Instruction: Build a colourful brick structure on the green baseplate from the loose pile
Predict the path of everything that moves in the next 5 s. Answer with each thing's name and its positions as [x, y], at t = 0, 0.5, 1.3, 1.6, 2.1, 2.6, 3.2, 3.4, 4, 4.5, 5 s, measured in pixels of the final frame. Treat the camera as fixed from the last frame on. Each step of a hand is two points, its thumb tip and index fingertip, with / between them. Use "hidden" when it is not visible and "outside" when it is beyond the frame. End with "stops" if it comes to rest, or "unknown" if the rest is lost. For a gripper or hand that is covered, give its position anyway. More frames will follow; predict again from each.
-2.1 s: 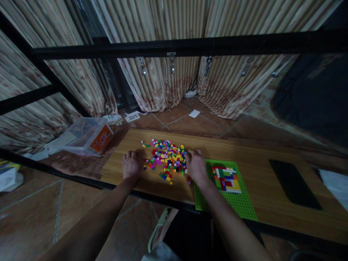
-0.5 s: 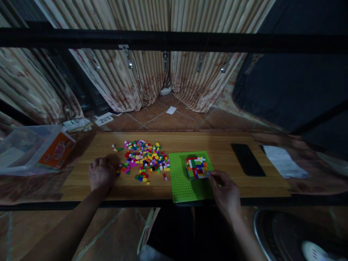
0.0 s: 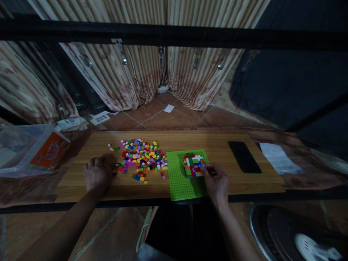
small white brick: hidden hidden hidden hidden hidden [161, 166] [190, 170] [188, 167] [185, 161] stops
right hand: [202, 167]/[205, 167] [206, 166]/[205, 167] [203, 165]/[207, 167] [211, 166]/[212, 170] [167, 177]/[165, 173] [162, 169]/[159, 168] [190, 173]/[191, 167] [189, 171]/[189, 166] [187, 163]/[184, 160] stops

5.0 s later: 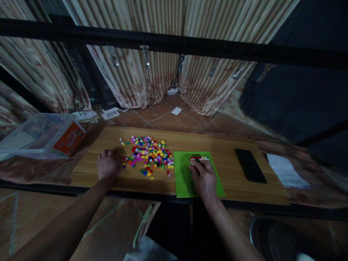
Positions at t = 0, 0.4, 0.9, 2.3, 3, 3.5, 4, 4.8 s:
small yellow-green brick: hidden hidden hidden hidden hidden [171, 168] [192, 174] [206, 166]
right hand: [193, 166]/[192, 161] [178, 188]/[172, 184] [176, 185]/[171, 182] [176, 178]/[173, 175] [173, 171]/[169, 173] [172, 169]/[169, 170] [195, 176]/[190, 173] [207, 167]/[205, 167]

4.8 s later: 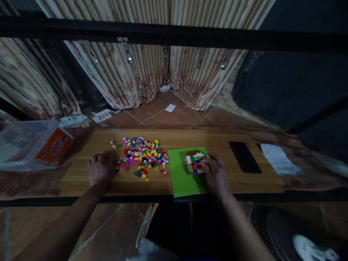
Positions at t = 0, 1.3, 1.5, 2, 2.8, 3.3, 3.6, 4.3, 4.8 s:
small pink brick: [165, 172] [165, 172] [165, 172] [163, 171] [202, 166] [203, 165] [202, 165] [204, 167] hidden
right hand: [202, 163]/[200, 163] [183, 174]/[179, 170] [168, 176]/[163, 173] [166, 173]/[162, 176] [204, 166]/[203, 165] [204, 165]/[203, 165] [204, 165]/[203, 165] [206, 169]/[206, 168] [170, 178]/[167, 176]

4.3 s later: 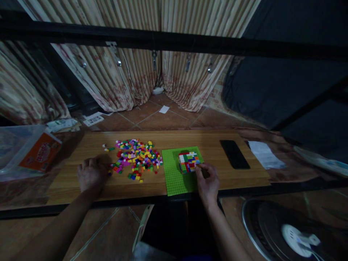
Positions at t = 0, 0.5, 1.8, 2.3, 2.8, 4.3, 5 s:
right hand: [198, 168]/[199, 167] [164, 179]/[161, 176] [194, 166]/[194, 166] [194, 163]/[195, 165] [194, 164]/[194, 165] [194, 163]/[196, 161] [151, 174]/[148, 173]

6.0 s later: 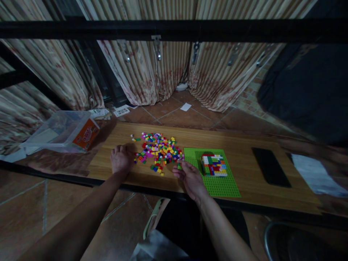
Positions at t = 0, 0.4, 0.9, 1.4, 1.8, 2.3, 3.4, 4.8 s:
small green brick: [179, 167] [180, 167] hidden hidden hidden [170, 164] stops
small orange brick: [179, 164] [178, 166] [177, 167] [175, 163] [174, 158] [180, 158] [220, 168] [219, 167]
right hand: [181, 162]/[178, 163] [176, 168]/[176, 163] [175, 170]/[174, 167] [173, 165]/[174, 163] [172, 160]/[171, 158] [179, 162]/[176, 157] [221, 168]/[218, 166] [217, 167]/[219, 161]

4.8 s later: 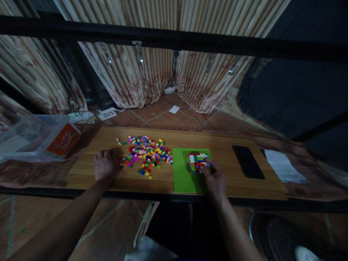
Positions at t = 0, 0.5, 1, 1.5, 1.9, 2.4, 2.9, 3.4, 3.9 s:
green baseplate with brick structure: [195, 171] [196, 167] [203, 174] [187, 174] [183, 172] stops
small pale brick: hidden hidden hidden hidden hidden hidden hidden [176, 165] [200, 157]
right hand: [202, 166]/[204, 160] [207, 161]/[209, 152] [212, 165]/[209, 153] [194, 163]/[190, 152] [190, 161]/[186, 151] [160, 170]/[156, 169] [159, 167]/[156, 166] [177, 169]/[173, 168] [200, 158]/[198, 157]

